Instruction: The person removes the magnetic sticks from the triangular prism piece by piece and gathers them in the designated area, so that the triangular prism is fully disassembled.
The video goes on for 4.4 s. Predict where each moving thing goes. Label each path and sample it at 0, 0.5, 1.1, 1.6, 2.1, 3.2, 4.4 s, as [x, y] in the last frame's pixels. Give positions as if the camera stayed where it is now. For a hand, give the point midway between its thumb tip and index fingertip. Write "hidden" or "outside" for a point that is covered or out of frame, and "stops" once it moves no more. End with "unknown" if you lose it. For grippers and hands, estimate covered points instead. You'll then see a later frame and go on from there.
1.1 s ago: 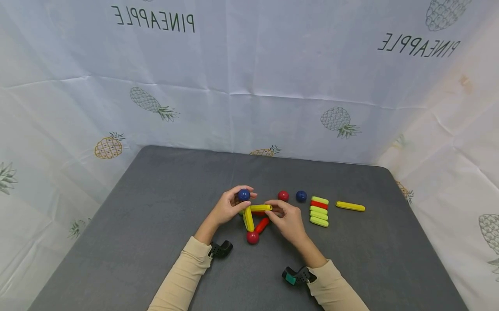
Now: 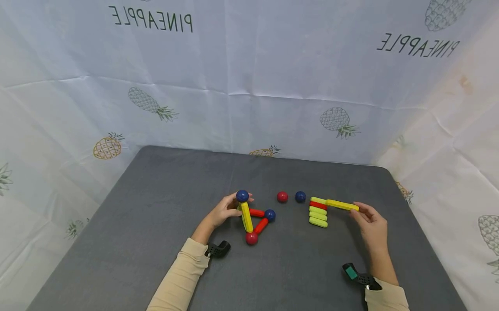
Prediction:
long yellow magnetic stick: [342, 205] [350, 213] stops
blue magnetic ball: [270, 215] [270, 215] [270, 215] [270, 215] [270, 215] [269, 217] [289, 207]
right hand: [354, 209] [365, 215] [368, 215] [337, 206] [282, 212] [265, 219] [287, 206]

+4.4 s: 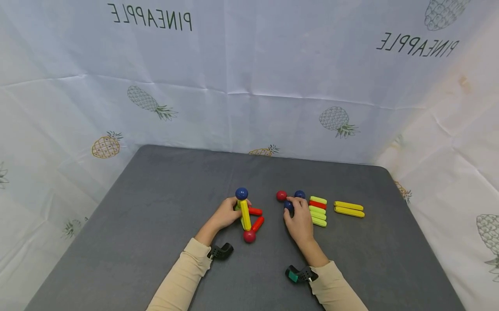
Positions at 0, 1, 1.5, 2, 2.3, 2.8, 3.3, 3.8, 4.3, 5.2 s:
blue magnetic ball: [242, 194] [242, 194] [242, 193] [242, 193] [248, 188] [267, 197] [265, 199] stops
short lime magnetic stick: hidden hidden [240, 201] [240, 201] [240, 201] [240, 201] [240, 201] [240, 201] [240, 200] [262, 193]
right hand: [287, 206] [264, 199] [241, 194] [240, 195] [246, 189] [264, 198] [264, 199] [252, 195] [239, 200] [265, 195]

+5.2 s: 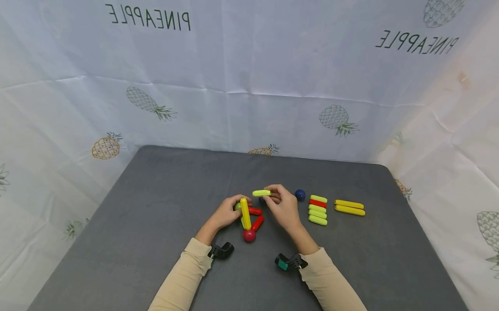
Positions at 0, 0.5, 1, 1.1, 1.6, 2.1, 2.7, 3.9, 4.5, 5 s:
short lime magnetic stick: [262, 193] [303, 214] [317, 225] stops
long yellow magnetic stick: [246, 213] [246, 213] [246, 213] [246, 213] [246, 213] [246, 213] [245, 215] [257, 216] [264, 209] [301, 203]
right hand: [265, 195] [308, 217] [324, 230] [324, 230] [322, 225] [281, 216] [244, 207] [257, 209] [270, 208] [312, 202]

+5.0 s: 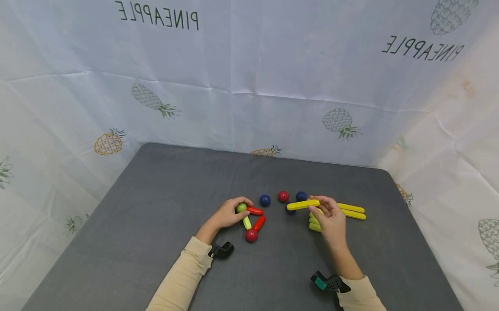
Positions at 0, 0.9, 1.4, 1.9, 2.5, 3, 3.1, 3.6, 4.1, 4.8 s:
long yellow magnetic stick: [303, 205] [352, 220] stops
short red magnetic stick: [260, 223] [260, 223] [260, 223] [260, 223] [260, 223] [260, 223] [260, 223] [261, 225] [262, 226] [283, 220]
right hand: [314, 204] [365, 221] [368, 223] [370, 223] [315, 218] [269, 222] [265, 222] [260, 226] [262, 226] [287, 222]

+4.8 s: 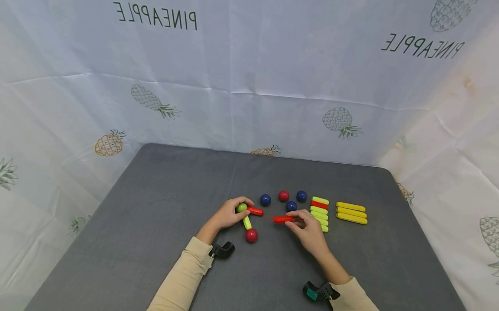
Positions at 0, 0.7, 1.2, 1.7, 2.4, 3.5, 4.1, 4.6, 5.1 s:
short red magnetic stick: [283, 219] [317, 233] stops
short red magnetic stick: [255, 212] [255, 212] [255, 212] [255, 212] [255, 212] [257, 211] [286, 221] [316, 239] [317, 239]
red magnetic ball: [252, 235] [252, 235] [252, 235] [252, 235] [252, 235] [254, 235] [263, 231] [270, 224] [269, 224]
short lime magnetic stick: [247, 222] [247, 222] [247, 222] [247, 222] [247, 222] [248, 221] [253, 219] stops
right hand: [287, 222] [324, 237] [327, 236] [313, 228] [261, 215] [260, 214] [289, 226] [322, 244] [321, 244]

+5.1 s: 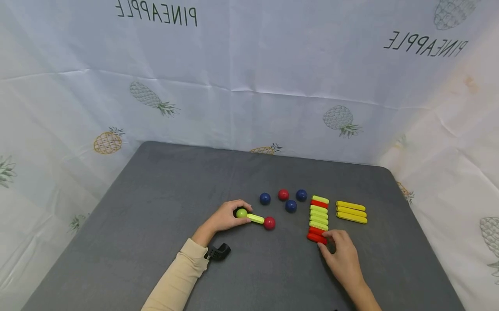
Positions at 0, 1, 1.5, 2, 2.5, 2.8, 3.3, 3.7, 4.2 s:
red magnetic ball: [269, 223] [270, 222] [269, 223] [279, 212] [275, 209] stops
short lime magnetic stick: [256, 219] [256, 219] [256, 218] [254, 216] [254, 215] [254, 215] [254, 217] [255, 218] [269, 217]
right hand: [321, 244] [265, 225] [268, 226] [275, 214] [273, 211] [268, 216] [256, 224] [257, 224] [271, 223]

